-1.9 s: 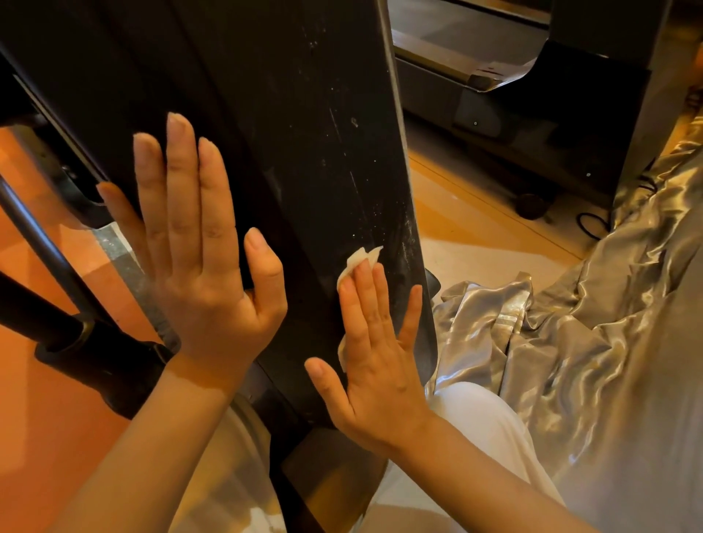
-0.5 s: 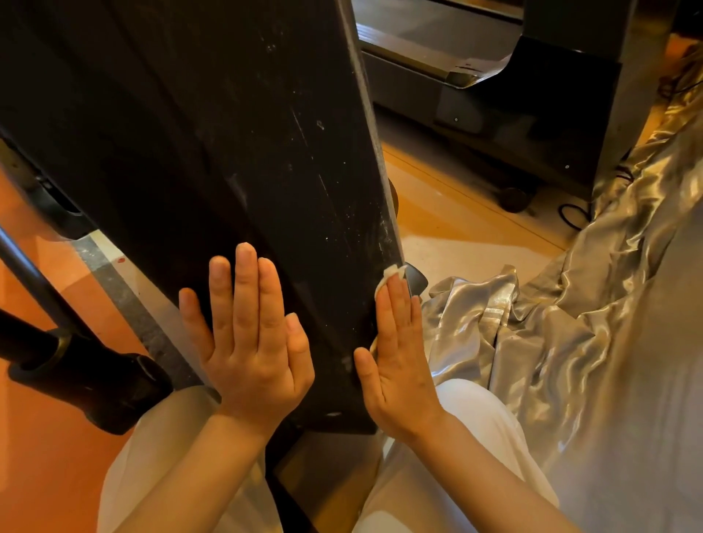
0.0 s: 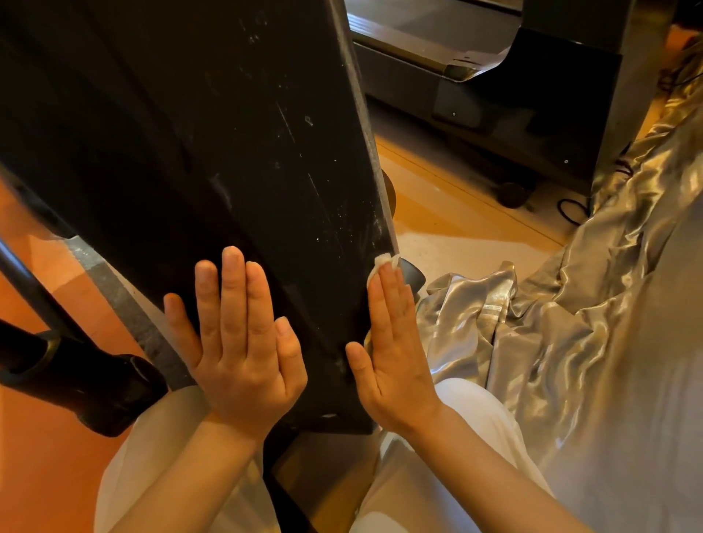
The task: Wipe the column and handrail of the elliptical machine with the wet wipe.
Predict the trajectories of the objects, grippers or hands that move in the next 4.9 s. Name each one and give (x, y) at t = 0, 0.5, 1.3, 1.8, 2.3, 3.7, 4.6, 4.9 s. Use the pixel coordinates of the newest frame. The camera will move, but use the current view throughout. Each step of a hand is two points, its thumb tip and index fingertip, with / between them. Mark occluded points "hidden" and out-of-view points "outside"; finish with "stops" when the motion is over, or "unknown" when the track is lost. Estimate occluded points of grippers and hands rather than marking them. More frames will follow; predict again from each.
white wet wipe: (383, 264) (385, 247) (397, 315) (411, 311) (402, 296) (364, 365) (347, 337) (342, 291)
left hand: (270, 316)/(243, 265) (270, 316)/(244, 267) (271, 316)/(244, 266) (270, 317)/(242, 267) (273, 315)/(244, 268) (272, 316)/(247, 268) (267, 328)/(253, 286) (267, 329)/(252, 284)
right hand: (351, 324)/(378, 262) (349, 306)/(380, 246) (352, 374)/(390, 318) (366, 357)/(410, 308) (352, 350)/(400, 297) (322, 418)/(355, 363) (318, 397)/(337, 339) (313, 351)/(335, 291)

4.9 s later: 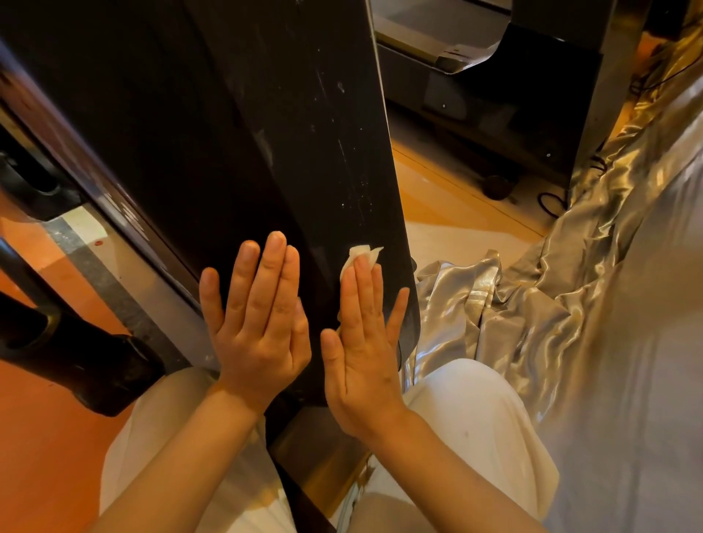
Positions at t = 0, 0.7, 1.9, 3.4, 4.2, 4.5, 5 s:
white wet wipe: (360, 258) (320, 228) outside hidden hidden hidden hidden
left hand: (289, 292)/(283, 245) (266, 285)/(233, 227) (177, 190)/(94, 81) unknown
right hand: (332, 315)/(353, 258) (306, 297)/(307, 231) (207, 126)/(188, 9) unknown

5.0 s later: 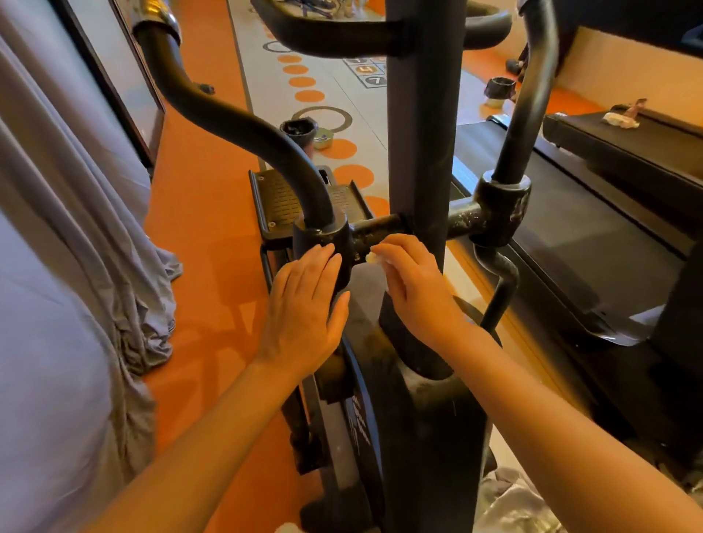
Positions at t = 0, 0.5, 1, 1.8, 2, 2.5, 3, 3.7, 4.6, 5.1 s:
white wet wipe: (373, 257) (356, 237) (362, 235) (365, 244) (381, 224) (375, 241) (372, 237) (386, 227) (351, 234) (332, 219)
left hand: (343, 288)/(332, 249) (330, 282)/(323, 229) (329, 281)/(324, 231) (327, 280)/(325, 233) (326, 279)/(325, 232) (325, 279)/(324, 232) (324, 279)/(323, 232) (328, 279)/(325, 231) (325, 280)/(307, 231) (318, 280)/(299, 229)
right hand: (384, 265)/(374, 246) (358, 255)/(356, 228) (367, 269)/(366, 237) (358, 281)/(367, 242) (372, 267)/(387, 227) (374, 281)/(375, 245) (366, 283)/(372, 243) (382, 272)/(388, 233) (344, 280)/(349, 230) (347, 272)/(324, 231)

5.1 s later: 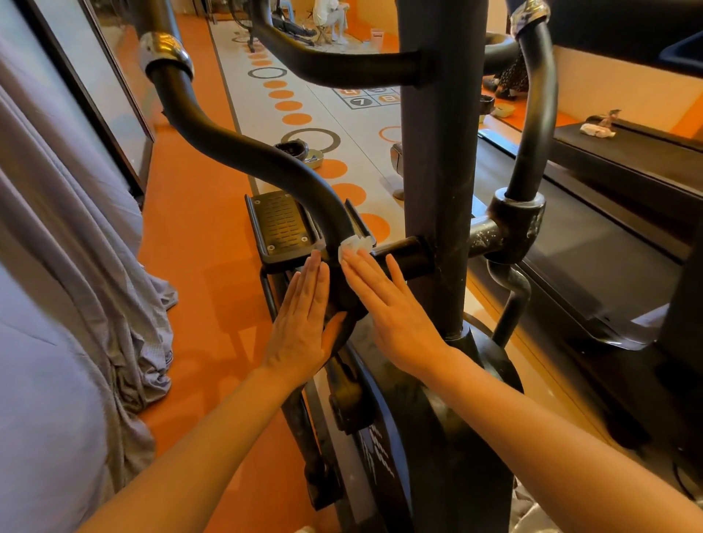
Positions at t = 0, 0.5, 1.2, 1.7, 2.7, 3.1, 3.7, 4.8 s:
white wet wipe: (355, 247) (347, 249) (358, 267) (358, 281) (339, 300) (344, 284) (376, 283) (400, 249)
left hand: (342, 310)/(322, 259) (343, 307)/(323, 257) (336, 313)/(318, 254) (325, 310)/(318, 252) (323, 310)/(317, 253) (325, 312)/(319, 258) (329, 313)/(323, 261) (355, 302)/(353, 251)
right hand: (373, 300)/(348, 259) (361, 298)/(335, 263) (360, 299)/(351, 256) (364, 327)/(345, 292) (367, 322)/(336, 304) (353, 322)/(335, 291) (367, 326)/(370, 283) (407, 278)/(402, 261)

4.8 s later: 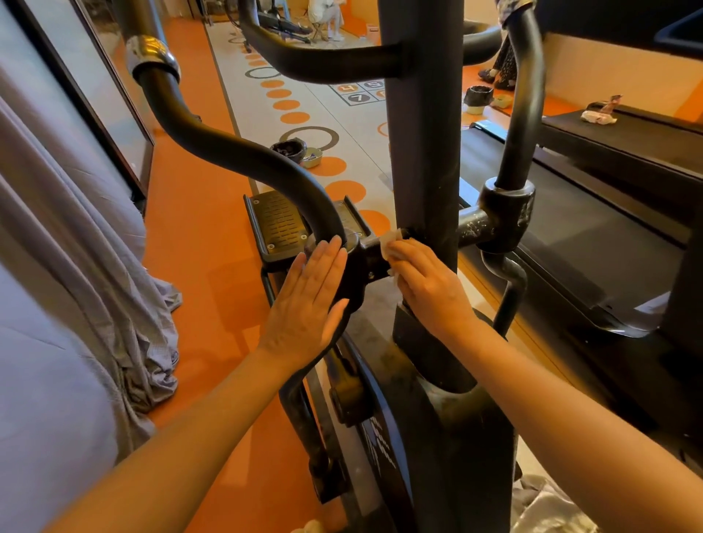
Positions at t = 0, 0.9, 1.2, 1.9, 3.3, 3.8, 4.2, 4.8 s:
white wet wipe: (390, 242) (417, 266) (425, 274) (424, 249) (445, 214) (454, 199) (442, 195) (425, 197)
left hand: (346, 295)/(342, 245) (385, 282)/(391, 235) (403, 267)/(399, 223) (402, 270)/(397, 227) (400, 272)/(398, 227) (396, 271)/(401, 224) (396, 273)/(399, 227) (401, 255)/(384, 223)
right hand: (398, 270)/(392, 253) (444, 273)/(425, 240) (425, 277)/(413, 241) (424, 277)/(426, 237) (425, 246)/(458, 206) (432, 239)/(454, 192) (430, 234)/(447, 184) (442, 221)/(426, 185)

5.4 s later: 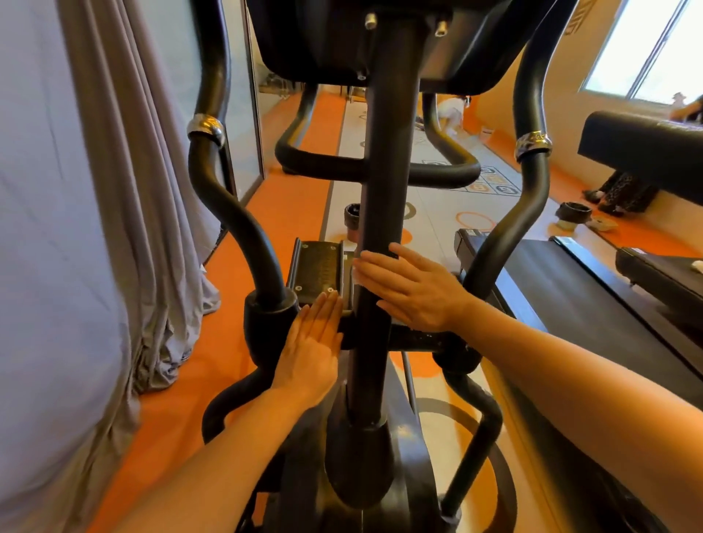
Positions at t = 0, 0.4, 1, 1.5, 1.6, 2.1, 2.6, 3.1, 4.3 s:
white wet wipe: (358, 267) (355, 285) (360, 225) (361, 214) (359, 223) hidden hidden hidden hidden
right hand: (372, 292)/(353, 263) (370, 301)/(348, 280) (376, 248)/(354, 222) (383, 230)/(359, 200) (377, 242)/(358, 208) (373, 220)/(358, 186) (379, 173)/(367, 130) (377, 151)/(369, 104) (380, 143)/(378, 88)

